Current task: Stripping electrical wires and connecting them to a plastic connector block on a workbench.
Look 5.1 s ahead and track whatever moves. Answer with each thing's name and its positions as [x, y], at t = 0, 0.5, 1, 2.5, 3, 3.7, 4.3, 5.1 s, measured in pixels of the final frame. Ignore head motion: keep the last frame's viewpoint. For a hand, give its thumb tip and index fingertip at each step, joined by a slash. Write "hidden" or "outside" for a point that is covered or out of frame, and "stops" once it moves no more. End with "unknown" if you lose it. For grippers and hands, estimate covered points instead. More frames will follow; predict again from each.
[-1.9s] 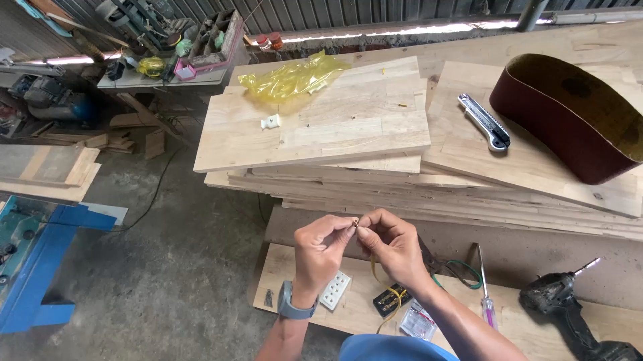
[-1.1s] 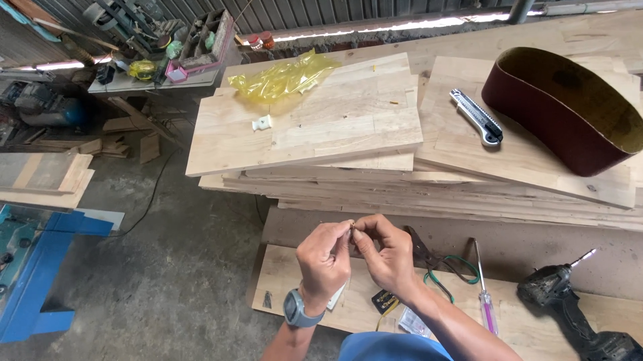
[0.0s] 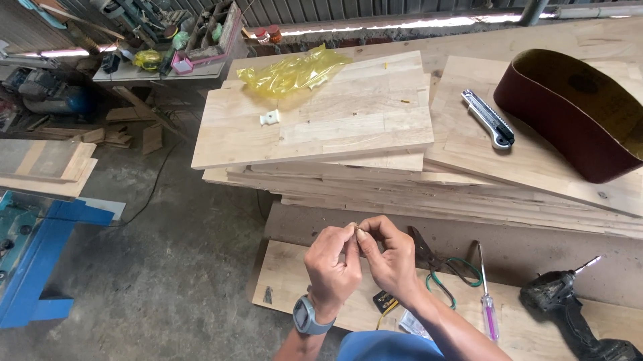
yellow two-core electrical wire: [383, 314] [384, 314] [390, 296] [382, 268] [376, 270] [360, 287] [361, 292] [373, 238]
left hand: [351, 233]/[355, 230] [352, 229]/[355, 227] [351, 228]/[355, 238] [357, 225]/[364, 236] [353, 226]/[363, 237] [356, 233]/[355, 248] [366, 236]/[363, 251] [368, 242]/[378, 242]
right hand: [360, 233]/[361, 236] [359, 231]/[364, 233] [354, 243]/[360, 220] [377, 230]/[374, 231] [373, 231]/[371, 226] [378, 235]/[367, 211] [381, 238]/[375, 236] [386, 237]/[391, 244]

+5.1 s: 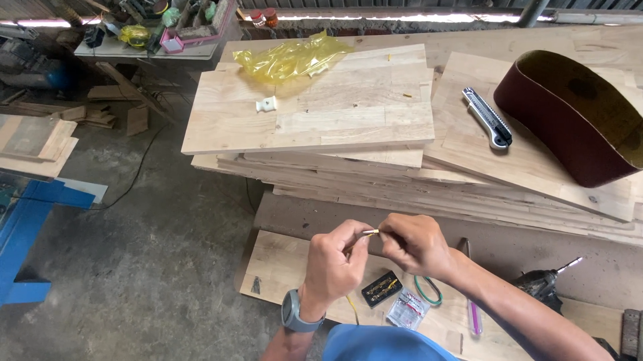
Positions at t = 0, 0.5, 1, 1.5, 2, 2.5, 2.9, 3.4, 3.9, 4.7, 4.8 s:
yellow two-core electrical wire: [368, 234] [352, 241] [351, 242] [345, 276] [345, 284] [360, 268] [350, 271] [375, 291] [367, 284] [379, 281] [380, 280]
left hand: [364, 237]/[374, 238] [369, 240]/[378, 223] [364, 232]/[366, 234] [363, 232]/[373, 236] [350, 234]/[360, 237] [351, 232]/[359, 239] [351, 231]/[351, 243] [347, 235]/[352, 242] [353, 240]/[352, 252] stops
right hand: [381, 233]/[385, 240] [381, 227]/[385, 238] [375, 232]/[373, 240] [378, 231]/[384, 238] [376, 242]/[381, 247] [369, 237]/[376, 235] [362, 227]/[345, 219] [354, 236]/[356, 236] [358, 236]/[365, 246] stops

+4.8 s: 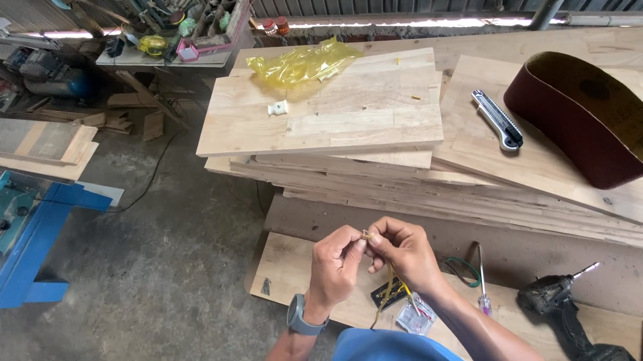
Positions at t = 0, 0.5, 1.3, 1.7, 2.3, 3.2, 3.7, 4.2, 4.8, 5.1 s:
yellow two-core electrical wire: [390, 278] [380, 298] [382, 289] [385, 285] [377, 287] [386, 292] [373, 286] [384, 290] [387, 274] [379, 286]
left hand: [363, 239]/[365, 251] [361, 242]/[366, 241] [356, 241]/[364, 241] [358, 233]/[364, 236] [360, 235]/[368, 239] [374, 239]/[371, 239] [366, 237]/[367, 239] [371, 239]/[370, 246] [349, 235]/[345, 238] [348, 233]/[346, 236]
right hand: [367, 237]/[371, 246] [371, 241]/[371, 243] [373, 235]/[365, 240] [378, 235]/[371, 238] [372, 237]/[370, 248] [381, 246]/[376, 245] [371, 235]/[375, 241] [379, 234]/[377, 238] [368, 238]/[368, 251] [363, 243]/[365, 247]

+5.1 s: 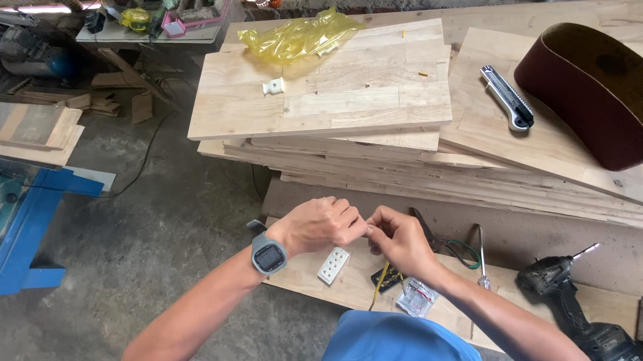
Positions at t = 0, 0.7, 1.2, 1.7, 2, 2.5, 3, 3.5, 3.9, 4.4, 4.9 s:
yellow two-core electrical wire: [383, 274] [380, 272] [381, 275] [381, 273] [382, 274] [390, 258] [385, 273] [384, 280] [395, 278] [379, 271] [376, 270]
left hand: [350, 220]/[349, 223] [358, 208]/[358, 219] [364, 214]/[362, 222] [357, 211]/[360, 222] [359, 214]/[359, 221] [364, 209]/[362, 223] [360, 210]/[362, 206] [364, 224]/[360, 229] [358, 238]/[356, 244] [355, 227]/[355, 231] [355, 220]/[356, 225]
right hand: [366, 230]/[368, 234] [372, 221]/[369, 211] [369, 227]/[367, 224] [363, 226]/[370, 226] [361, 231]/[364, 229] [368, 221]/[366, 225] [380, 218]/[376, 216] [374, 225]/[372, 230] [369, 242]/[372, 245] [359, 231]/[360, 243] [358, 224]/[355, 231]

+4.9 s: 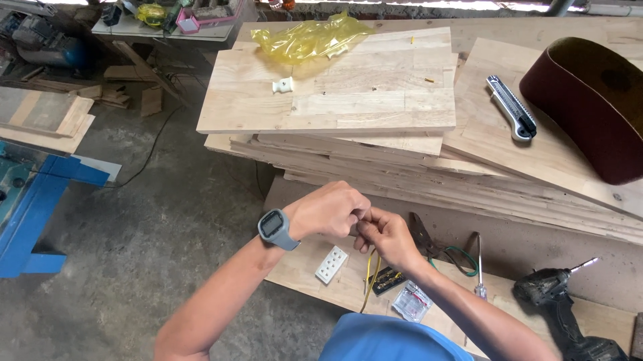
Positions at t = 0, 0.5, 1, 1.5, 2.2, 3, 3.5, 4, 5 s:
yellow two-core electrical wire: [373, 269] [378, 250] [373, 246] [340, 218] [257, 196] [278, 190] [270, 212] [188, 350] [190, 211]
left hand: [355, 218]/[356, 223] [366, 230]/[376, 222] [373, 261]/[373, 250] [328, 235]/[329, 230] [255, 209]/[257, 204] [282, 199]/[284, 196] [266, 213]/[267, 214] [186, 356]/[188, 349] [193, 214]/[196, 219]
right hand: [358, 222]/[354, 229] [377, 200]/[368, 191] [389, 207]/[387, 210] [380, 197]/[384, 202] [354, 188]/[349, 185] [439, 323]/[442, 319] [451, 336]/[452, 329] outside [371, 111]/[360, 99]

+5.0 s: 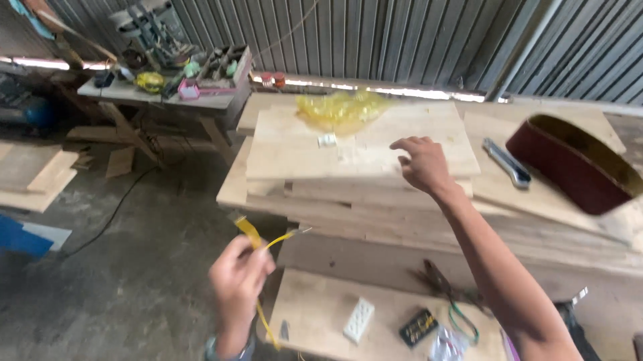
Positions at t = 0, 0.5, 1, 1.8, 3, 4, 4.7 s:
yellow two-core electrical wire: [261, 247] [333, 133] [345, 125] [358, 131] [362, 129] [358, 133] [367, 131]
white plastic connector block: hidden [367, 117] [365, 131] [368, 130] [369, 135] stops
left hand: [265, 250]/[266, 255] [335, 137]/[336, 138] [346, 127]/[349, 123] [352, 140]/[356, 137] [356, 135]/[360, 132] [356, 136]/[361, 132] [359, 142]/[368, 137]
right hand: [402, 158]/[391, 149] [369, 125]/[360, 101] [376, 134]/[365, 93] [378, 133]/[364, 105] [376, 122]/[374, 122] [375, 128]/[373, 129] [376, 126]/[372, 123]

